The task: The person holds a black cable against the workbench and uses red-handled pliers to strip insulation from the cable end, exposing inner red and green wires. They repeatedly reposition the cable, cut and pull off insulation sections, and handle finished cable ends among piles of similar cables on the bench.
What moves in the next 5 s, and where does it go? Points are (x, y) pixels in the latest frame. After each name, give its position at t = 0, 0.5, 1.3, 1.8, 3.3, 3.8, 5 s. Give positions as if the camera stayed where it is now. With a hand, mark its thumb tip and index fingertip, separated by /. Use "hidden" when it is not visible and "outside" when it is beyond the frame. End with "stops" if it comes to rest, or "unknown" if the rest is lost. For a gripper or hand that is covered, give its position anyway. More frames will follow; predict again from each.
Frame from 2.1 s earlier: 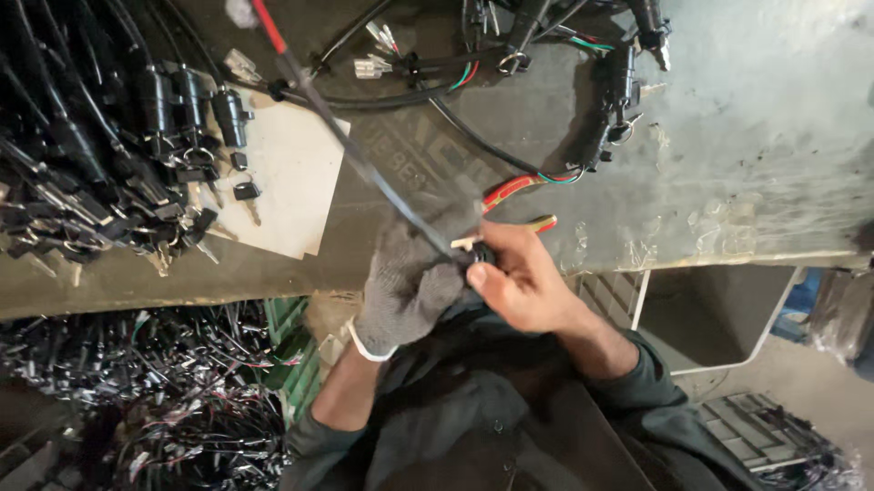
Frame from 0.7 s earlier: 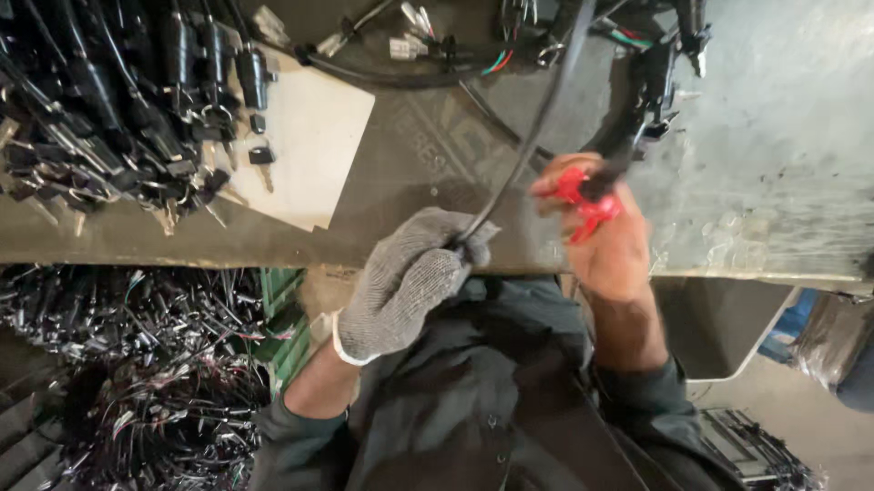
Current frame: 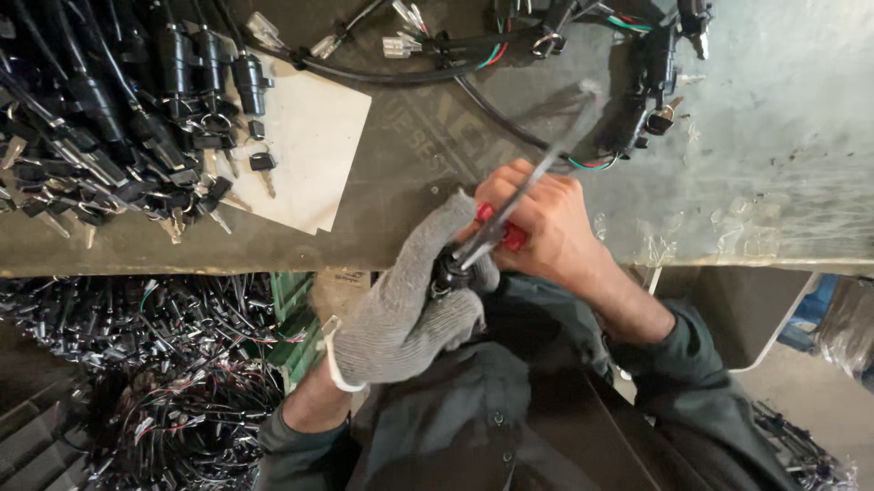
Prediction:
red-handled pliers: (494, 232) (497, 241) (510, 246) (519, 238) (526, 201) stops
black cable with key switch: (501, 215) (498, 201) (528, 223) (529, 196) (140, 79) stops
black cable with key switch: (535, 145) (535, 145) (535, 145) (535, 145) (530, 105) (703, 201) hidden
left hand: (469, 309)/(449, 201) (475, 279)/(437, 207) (487, 292)/(459, 219) (462, 258)/(457, 213) (364, 186)/(309, 134) (551, 282)/(550, 226) (558, 327)/(555, 282)
right hand: (461, 234)/(491, 213) (487, 249)/(501, 217) (487, 256)/(501, 231) (502, 245)/(518, 225) (531, 118)/(542, 109) (698, 223)/(621, 212) (603, 337)/(564, 283)

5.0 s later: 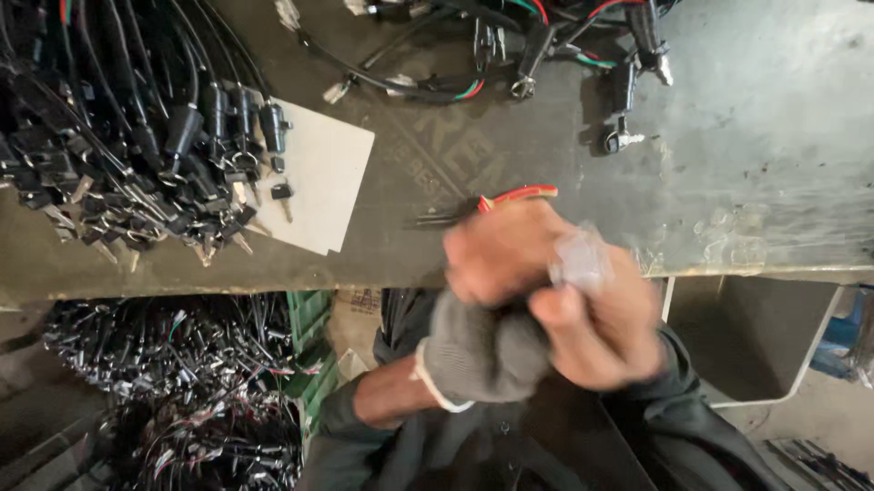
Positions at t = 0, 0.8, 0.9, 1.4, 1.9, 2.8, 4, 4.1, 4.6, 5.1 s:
red-handled pliers: (492, 206) (492, 206) (492, 206) (492, 206) (492, 206) (492, 206) (492, 206) (492, 206) (483, 196) (486, 230)
black cable with key switch: (539, 289) (435, 184) (421, 193) (372, 245) (391, 246) (387, 260) (435, 185) (446, 187) (462, 180) (510, 216)
left hand: (530, 313)/(523, 272) (436, 220)/(464, 195) (429, 215)/(441, 189) (450, 253)/(429, 231) (457, 262)/(442, 236) (465, 266)/(452, 245) (462, 254)/(472, 235) (458, 248)/(466, 211) (436, 249)/(446, 232) (473, 293)/(462, 223)
right hand: (540, 294)/(516, 259) (485, 226)/(467, 182) (468, 254)/(462, 215) (473, 263)/(472, 222) (473, 267)/(473, 227) (469, 265)/(472, 228) (479, 262)/(460, 240) (475, 248)/(474, 221) (497, 232)/(510, 193) (478, 241)/(485, 212)

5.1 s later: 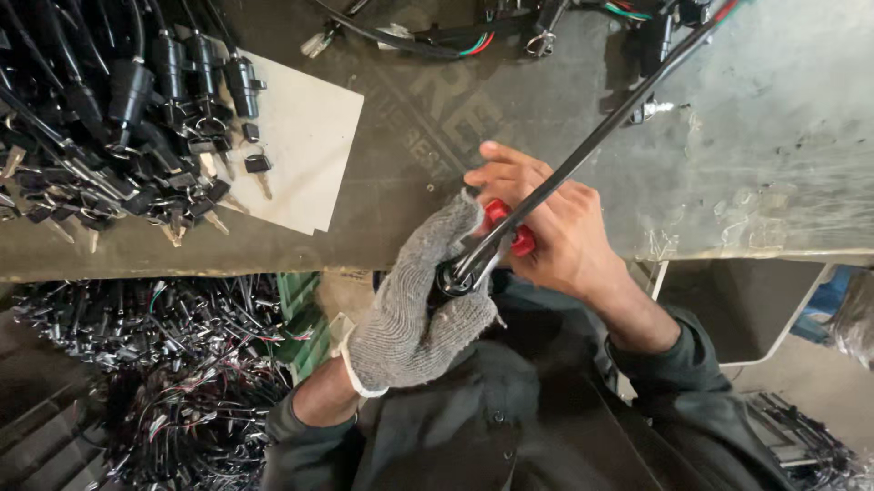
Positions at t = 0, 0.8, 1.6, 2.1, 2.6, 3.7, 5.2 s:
red-handled pliers: (503, 232) (503, 248) (508, 247) (489, 191) (527, 151) stops
black cable with key switch: (526, 207) (519, 202) (544, 238) (356, 222) hidden hidden hidden
black cable with key switch: (550, 12) (550, 12) (550, 12) (550, 12) hidden (514, 259) (387, 235)
left hand: (479, 290)/(470, 214) (474, 271)/(441, 220) (489, 301)/(499, 223) (388, 213)/(312, 149) (458, 200)/(426, 129) (321, 277)/(381, 241) (458, 238)/(441, 211)
right hand: (484, 227)/(493, 197) (479, 234)/(504, 215) (453, 239)/(492, 219) (488, 206)/(506, 158) outside (441, 304)/(455, 286) (470, 236)/(475, 197)

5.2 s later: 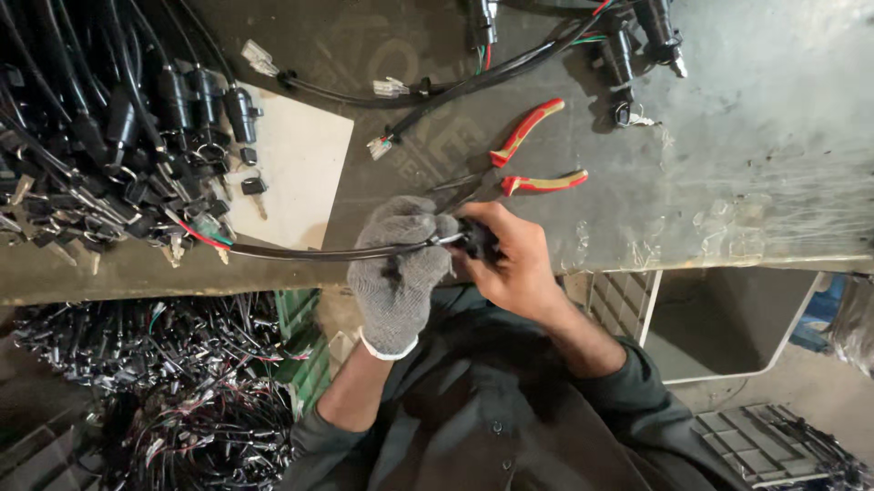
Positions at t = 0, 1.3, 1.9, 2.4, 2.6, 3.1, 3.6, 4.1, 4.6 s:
red-handled pliers: (509, 169) (509, 169) (509, 169) (555, 174) (523, 236) (492, 249) (495, 262) (489, 266) (497, 265)
black cable with key switch: (376, 251) (392, 235) (422, 166) (479, 188) (509, 207) (511, 220) (495, 209) (498, 197) (539, 242)
left hand: (444, 252)/(428, 226) (463, 291)/(474, 251) (436, 230)/(447, 199) (438, 257)/(454, 236) (443, 278)/(454, 230) (464, 310)/(447, 217) (470, 292)/(432, 231) (451, 262)/(440, 224) (473, 317)/(485, 243)
right hand: (458, 250)/(462, 213) (468, 283)/(478, 282) (448, 271)/(463, 209) (534, 215)/(542, 169) (499, 234)/(502, 212) (455, 249)/(487, 230) (486, 261)/(499, 234) (479, 273)/(497, 249) (444, 248)/(480, 239)

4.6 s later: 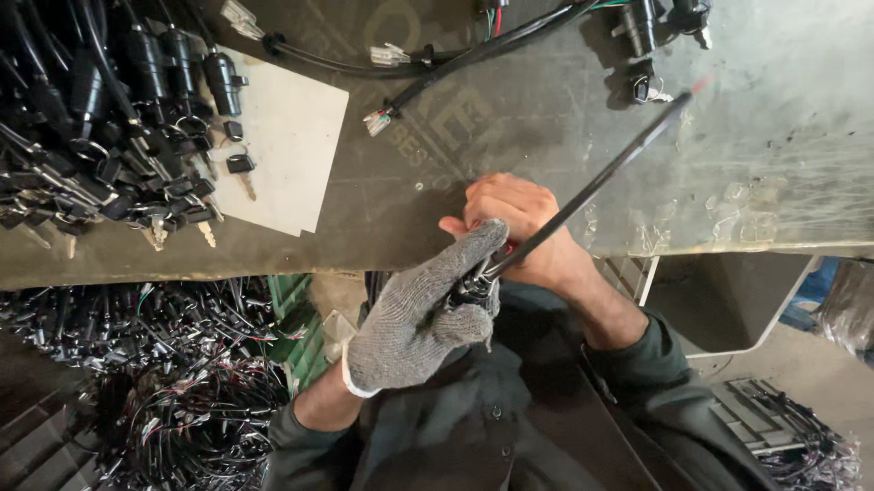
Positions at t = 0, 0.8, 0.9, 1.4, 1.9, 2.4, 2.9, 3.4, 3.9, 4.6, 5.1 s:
red-handled pliers: (503, 252) (494, 178) (507, 168) stops
black cable with key switch: (549, 229) (98, 133) (81, 79) (81, 79) (81, 79) hidden hidden hidden hidden hidden hidden
black cable with key switch: hidden hidden hidden hidden hidden (727, 23) (562, 172) (403, 309) (483, 275) (576, 297) (402, 190)
black cable with key switch: (366, 72) (366, 72) (366, 72) (366, 72) (430, 49) (463, 47) stops
black cable with key switch: (516, 38) (516, 38) (516, 38) (539, 23) (558, 11) (516, 34) stops
left hand: (478, 308)/(492, 230) (120, 173)/(42, 95) (105, 146)/outside (410, 193)/(377, 144) (345, 135)/(311, 84) (199, 108)/(190, 85) (479, 270)/(475, 230) (328, 251)/(383, 243) (445, 301)/(455, 277) (518, 307)/(529, 288) (430, 225)/(430, 195)
right hand: (446, 233)/(485, 224) (471, 149)/(500, 69) (528, 68)/(553, 10) (518, 31)/(529, 7) (470, 63)/(487, 46) outside (555, 215)/(496, 206) (440, 332)/(440, 309) (508, 304)/(486, 261) outside/(795, 280) (456, 268)/(440, 233)

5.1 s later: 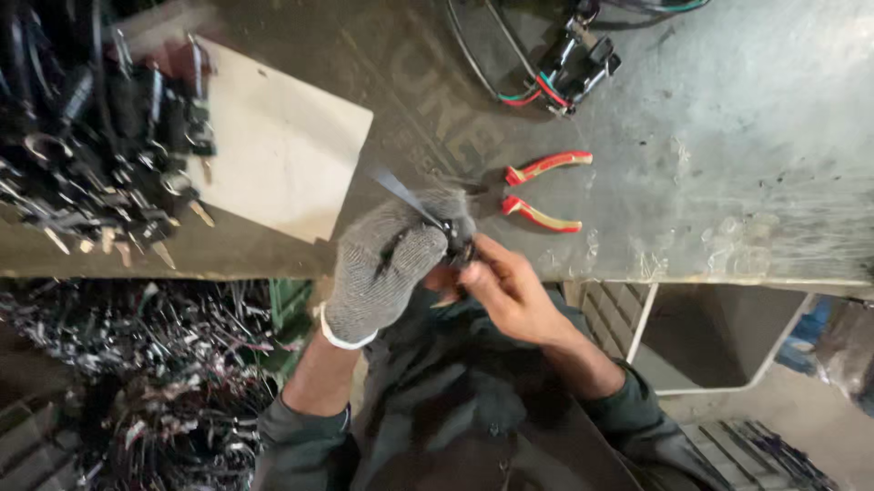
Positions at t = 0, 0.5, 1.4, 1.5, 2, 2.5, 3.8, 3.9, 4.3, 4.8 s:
red-handled pliers: (516, 191) (516, 191) (516, 191) (516, 191) (516, 191) (516, 191) (587, 224) (511, 251) (494, 252) (498, 263)
black cable with key switch: (417, 205) (392, 269) (384, 228) (405, 200) (429, 190) (413, 199) (508, 200) (513, 213) (518, 232) (505, 208)
left hand: (443, 237)/(445, 209) (452, 265)/(446, 241) (468, 270)/(443, 228) (463, 265)/(426, 205) (462, 267)/(448, 218) (471, 269)/(476, 221) (447, 267)/(477, 238) (440, 274)/(462, 231) (453, 302)/(450, 229) (482, 300)/(450, 225)
right hand: (462, 282)/(448, 248) (477, 261)/(493, 221) (462, 280)/(470, 231) (465, 278)/(476, 233) (481, 258)/(471, 237) (469, 261)/(452, 248) (516, 240)/(512, 219) (494, 257)/(495, 231) (458, 248)/(503, 236) (490, 267)/(496, 230)

